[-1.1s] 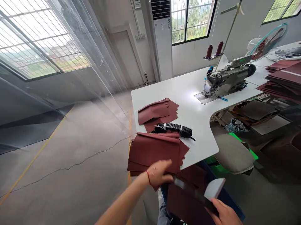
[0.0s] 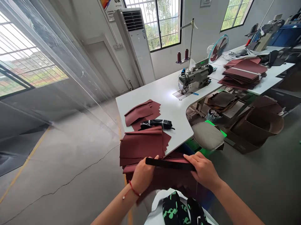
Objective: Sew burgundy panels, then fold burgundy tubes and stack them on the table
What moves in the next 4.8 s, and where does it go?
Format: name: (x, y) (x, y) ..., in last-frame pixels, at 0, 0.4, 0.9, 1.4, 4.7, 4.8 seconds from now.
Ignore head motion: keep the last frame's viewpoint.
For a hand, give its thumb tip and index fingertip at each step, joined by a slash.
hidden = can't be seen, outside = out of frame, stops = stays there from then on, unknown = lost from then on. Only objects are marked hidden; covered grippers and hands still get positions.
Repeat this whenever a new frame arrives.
burgundy panel with sewn tube: (165, 175) (172, 186) (163, 187) (156, 187) (193, 208) (195, 204)
black plastic strip: (170, 164) (191, 166) (200, 181) (202, 181) hidden hidden
left hand: (156, 167)/(163, 158) (165, 170)/(167, 175) (163, 176)/(167, 171) (172, 187)/(169, 178) (155, 202)/(149, 206) (152, 203)/(142, 207)
right hand: (191, 171)/(181, 159) (208, 182)/(202, 169) (228, 203)/(214, 185) (233, 195)/(222, 180) unknown

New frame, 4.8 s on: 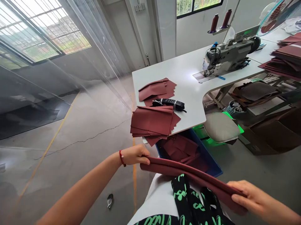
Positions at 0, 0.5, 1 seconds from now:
burgundy panel with sewn tube: (190, 175) (181, 176) (149, 88)
left hand: (152, 163)/(143, 164) (171, 177)/(176, 172) (143, 83)/(142, 79)
right hand: (234, 196)/(232, 198) (225, 168)/(221, 170) (183, 117)/(184, 115)

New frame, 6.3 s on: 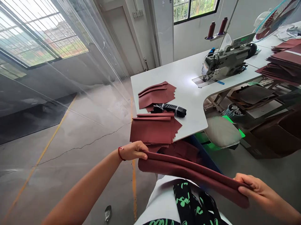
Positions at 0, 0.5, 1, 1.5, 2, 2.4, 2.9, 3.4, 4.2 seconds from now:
burgundy panel with sewn tube: (193, 173) (171, 159) (151, 94) stops
black plastic strip: hidden hidden hidden hidden (171, 111) (172, 112) (187, 115) (186, 116) (184, 113)
left hand: (149, 157)/(142, 160) (162, 153)/(166, 151) (148, 92)/(146, 86) (153, 105)/(154, 105) (156, 119)/(158, 115) (156, 119)/(157, 115) (156, 119)/(157, 115) (156, 119)/(158, 115) (153, 120)/(155, 121)
right hand: (235, 185)/(242, 196) (203, 153)/(199, 148) (183, 137)/(182, 138) (177, 114)/(179, 114) (180, 114)/(181, 113) (184, 113)/(185, 112) (196, 121)/(198, 124) (194, 124)/(196, 126) (195, 120)/(196, 117)

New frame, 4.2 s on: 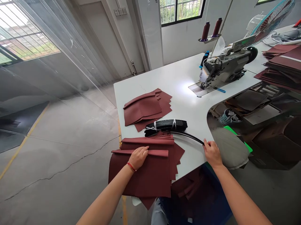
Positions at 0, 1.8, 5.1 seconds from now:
burgundy panel with sewn tube: (140, 173) outside outside
black plastic strip: (187, 134) outside hidden
left hand: (146, 152)/(149, 152) outside unknown
right hand: (203, 146)/(203, 140) outside unknown

